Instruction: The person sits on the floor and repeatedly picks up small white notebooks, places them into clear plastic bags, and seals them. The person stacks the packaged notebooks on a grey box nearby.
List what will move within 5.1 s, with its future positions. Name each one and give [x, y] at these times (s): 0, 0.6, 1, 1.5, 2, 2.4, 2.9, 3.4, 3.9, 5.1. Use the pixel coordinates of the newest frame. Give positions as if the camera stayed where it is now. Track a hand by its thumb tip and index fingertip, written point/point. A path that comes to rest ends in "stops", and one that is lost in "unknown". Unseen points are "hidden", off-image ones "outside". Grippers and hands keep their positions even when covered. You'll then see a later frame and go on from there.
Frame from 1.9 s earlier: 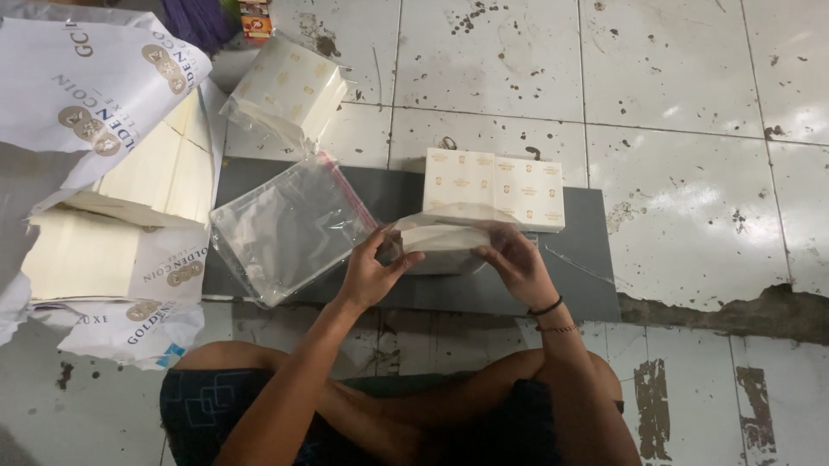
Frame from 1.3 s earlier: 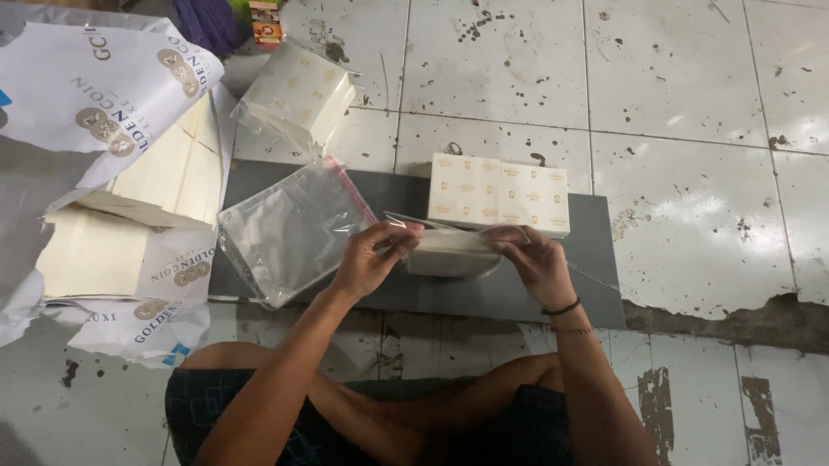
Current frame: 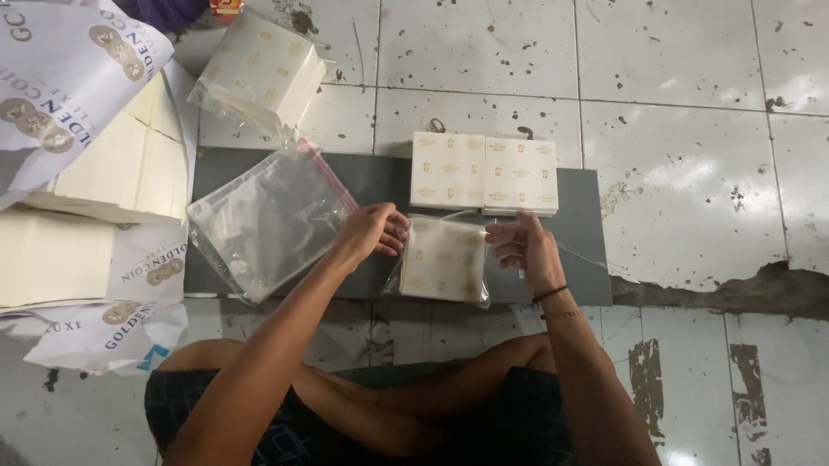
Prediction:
white notebook in clear plastic bag: [443, 259] [445, 260] [442, 262] [442, 260] [439, 265] [447, 255] [453, 259] [452, 255] [296, 121] [245, 54]
left hand: [402, 207]/[408, 223] [398, 236]/[380, 227] [396, 247]/[381, 242] [396, 250]/[395, 243] [400, 251]/[395, 238] [417, 277]/[418, 231] [438, 282]/[433, 247] [439, 280]/[425, 242] [265, 131]/[245, 151] [311, 280]/[271, 215]
right hand: [513, 214]/[492, 228] [497, 250]/[500, 244] [490, 258]/[489, 251] [482, 256]/[478, 253] [472, 276]/[483, 247] [473, 276]/[482, 247] [461, 279]/[474, 239] [460, 274]/[466, 239] [450, 258]/[449, 242] [360, 231]/[366, 216]

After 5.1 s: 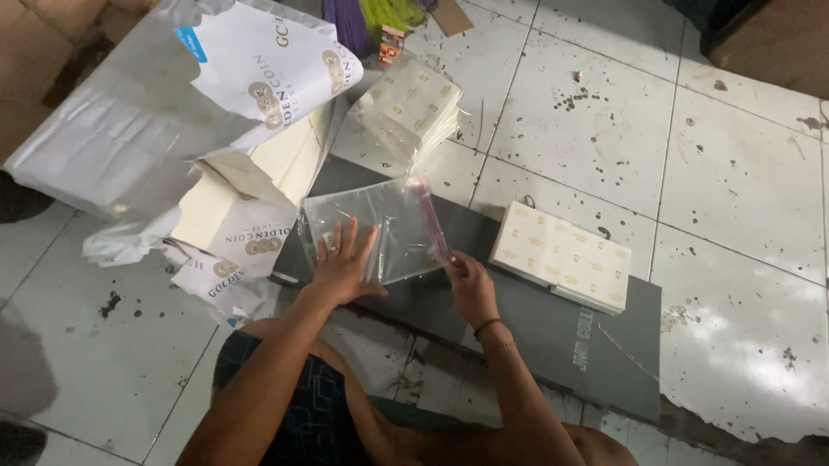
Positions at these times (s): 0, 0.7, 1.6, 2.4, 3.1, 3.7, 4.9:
clear plastic bag: [376, 233] [377, 230] [379, 231] [439, 226] [495, 320] [589, 319] [589, 319]
white notebook with gold pattern: [593, 269] [593, 269] [593, 269] [593, 269] [593, 269] [579, 261] [601, 325]
left hand: [388, 294]/[375, 226] [394, 294]/[376, 225] [393, 294]/[378, 225] [395, 295]/[379, 226] [437, 294]/[417, 251] [532, 295]/[537, 259] [603, 338]/[596, 306]
right hand: [448, 266]/[454, 254] [453, 245]/[452, 246] [449, 238]/[460, 233] [511, 223]/[501, 220] [532, 322]/[516, 311] [613, 264]/[612, 281] [630, 353]/[652, 338]

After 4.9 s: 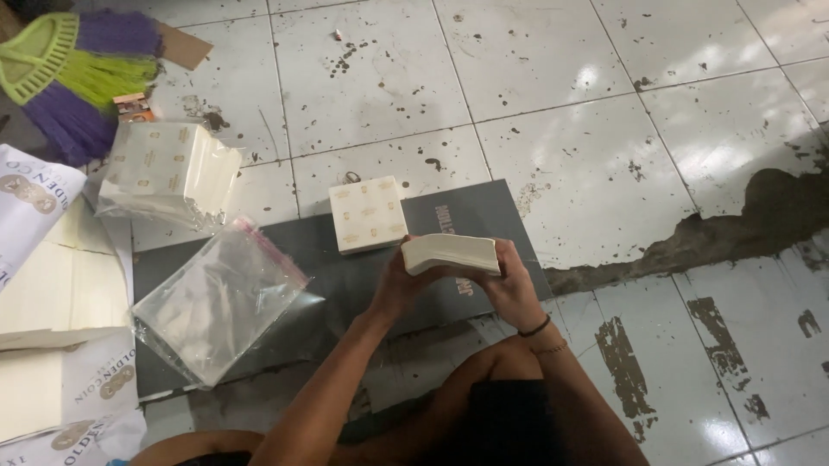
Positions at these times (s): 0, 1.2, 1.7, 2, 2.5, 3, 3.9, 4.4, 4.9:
clear plastic bag: [363, 293] [363, 293] [363, 293] [363, 293] [363, 293] [333, 308] [347, 303] [333, 312] [324, 325]
white notebook with gold pattern: [451, 256] [457, 257] [462, 279] [440, 319] [428, 365] [461, 325] [410, 301] [424, 297] [436, 301]
left hand: [449, 271]/[434, 245] [461, 275]/[440, 249] [456, 295]/[439, 269] [441, 325]/[423, 301] [436, 381]/[411, 356] [383, 310]/[353, 300] [348, 300]/[343, 303] [352, 317]/[342, 305] [325, 339]/[328, 331]
right hand: [471, 271]/[482, 246] [470, 272]/[480, 240] [475, 305]/[486, 250] [452, 331]/[459, 270] [418, 392]/[424, 333] [457, 320]/[465, 310] [409, 295]/[420, 291] [426, 291]/[432, 282] [438, 299]/[447, 285]

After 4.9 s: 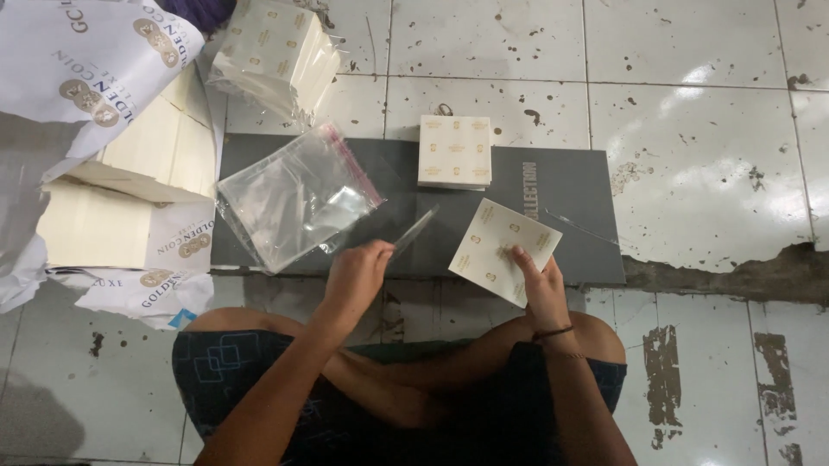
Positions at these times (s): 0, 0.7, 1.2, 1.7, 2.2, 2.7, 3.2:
clear plastic bag: [404, 238] [430, 229] [422, 218] [414, 226] [417, 243] [418, 237] [420, 234]
white notebook with gold pattern: [504, 251] [506, 264] [490, 274] [491, 272] [473, 273] [458, 272] [462, 258]
left hand: [389, 257]/[393, 251] [431, 245]/[418, 238] [434, 245]/[419, 241] [427, 250]/[420, 233] [414, 248]/[414, 246] [419, 250]/[416, 249] [415, 261]/[414, 256]
right hand: [514, 247]/[522, 238] [513, 261]/[509, 258] [500, 265]/[495, 262] [499, 262]/[496, 260] [479, 260]/[477, 259] [466, 260]/[467, 261] [474, 255]/[475, 249]

